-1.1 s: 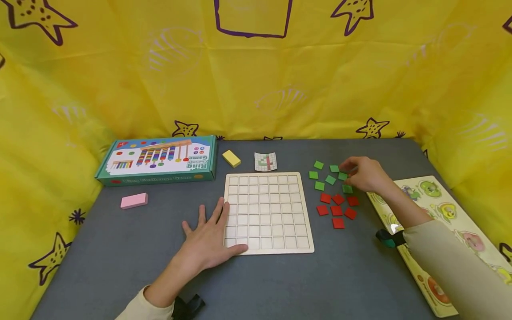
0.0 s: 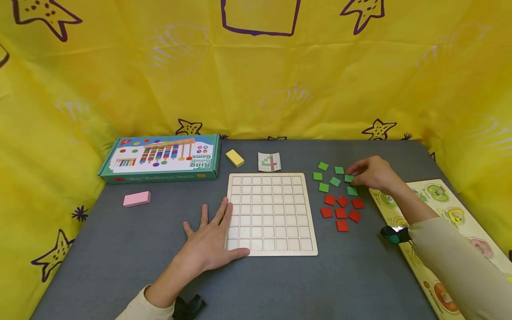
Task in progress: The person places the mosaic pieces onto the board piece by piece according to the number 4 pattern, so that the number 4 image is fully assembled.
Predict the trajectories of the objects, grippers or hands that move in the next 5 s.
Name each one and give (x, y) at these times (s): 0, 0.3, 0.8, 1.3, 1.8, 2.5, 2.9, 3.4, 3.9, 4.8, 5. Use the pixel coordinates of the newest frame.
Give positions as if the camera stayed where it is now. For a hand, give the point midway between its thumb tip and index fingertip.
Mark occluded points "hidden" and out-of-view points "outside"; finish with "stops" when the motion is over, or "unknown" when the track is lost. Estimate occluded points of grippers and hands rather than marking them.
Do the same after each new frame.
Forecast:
green square mosaic tile: (349, 178) (344, 175) (330, 172) (313, 172) (296, 174) (277, 177) stops
right hand: (349, 179) (345, 176) (330, 173) (312, 173) (294, 175) (276, 179) (275, 181) (275, 182) (275, 182) (285, 169) (296, 164)

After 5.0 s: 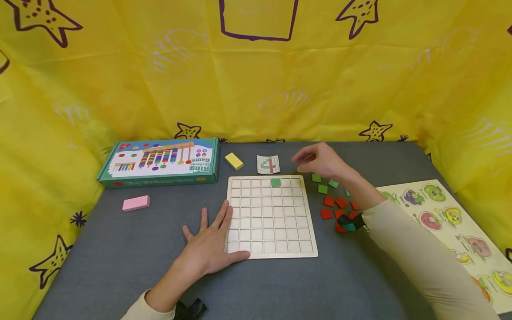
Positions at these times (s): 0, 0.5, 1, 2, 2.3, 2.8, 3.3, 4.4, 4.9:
green square mosaic tile: (337, 172) (337, 172) (337, 172) (337, 172) (337, 172) (335, 171) (330, 169) (308, 174) (293, 180)
right hand: (294, 166) (318, 163) (333, 167) (337, 174) (336, 173) (334, 171) (330, 170) (307, 175) (292, 182)

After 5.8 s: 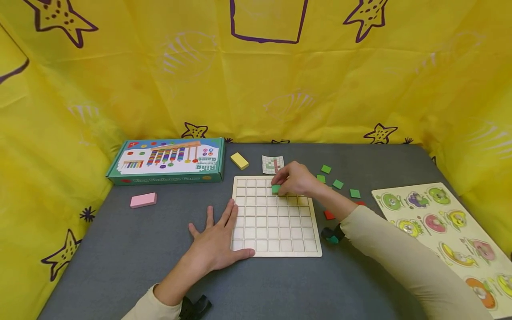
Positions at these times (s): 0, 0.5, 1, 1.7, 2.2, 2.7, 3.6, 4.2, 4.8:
right hand: (274, 191) (270, 193) (269, 193) (270, 191) (281, 177) (301, 166) (324, 167) stops

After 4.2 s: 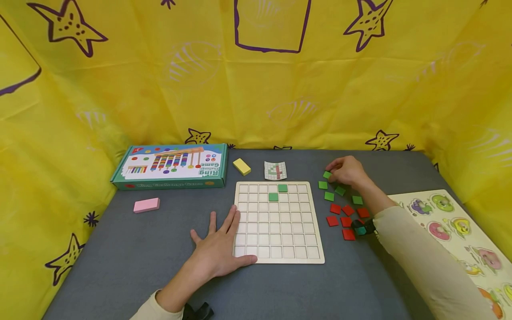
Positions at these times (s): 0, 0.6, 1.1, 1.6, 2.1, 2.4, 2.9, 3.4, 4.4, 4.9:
green square mosaic tile: (327, 174) (327, 174) (322, 174) (315, 175) (303, 179) (296, 183) (282, 192) (272, 199) (263, 205) (263, 206)
right hand: (327, 176) (327, 174) (322, 174) (314, 176) (302, 180) (294, 185) (280, 194) (270, 203) (261, 209) (260, 208)

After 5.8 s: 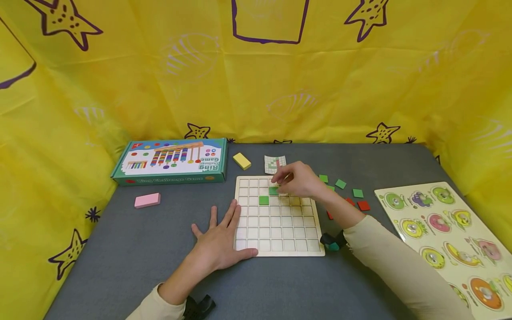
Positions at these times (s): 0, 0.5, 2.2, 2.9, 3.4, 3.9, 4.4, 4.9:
green square mosaic tile: (323, 179) hidden (323, 178) (321, 176) (318, 176) (309, 178) (299, 183) (281, 190)
right hand: (274, 188) (299, 176) (322, 179) (321, 177) (317, 176) (308, 179) (297, 184) (279, 192)

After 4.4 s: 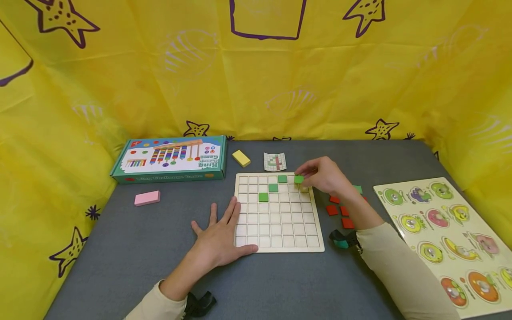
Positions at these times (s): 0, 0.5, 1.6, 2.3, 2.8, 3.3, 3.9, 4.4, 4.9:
green square mosaic tile: (298, 180) (280, 187) (255, 205) stops
right hand: (296, 181) (279, 189) (253, 208) (251, 211) (250, 212) (263, 196) (314, 169) (337, 176) (338, 182)

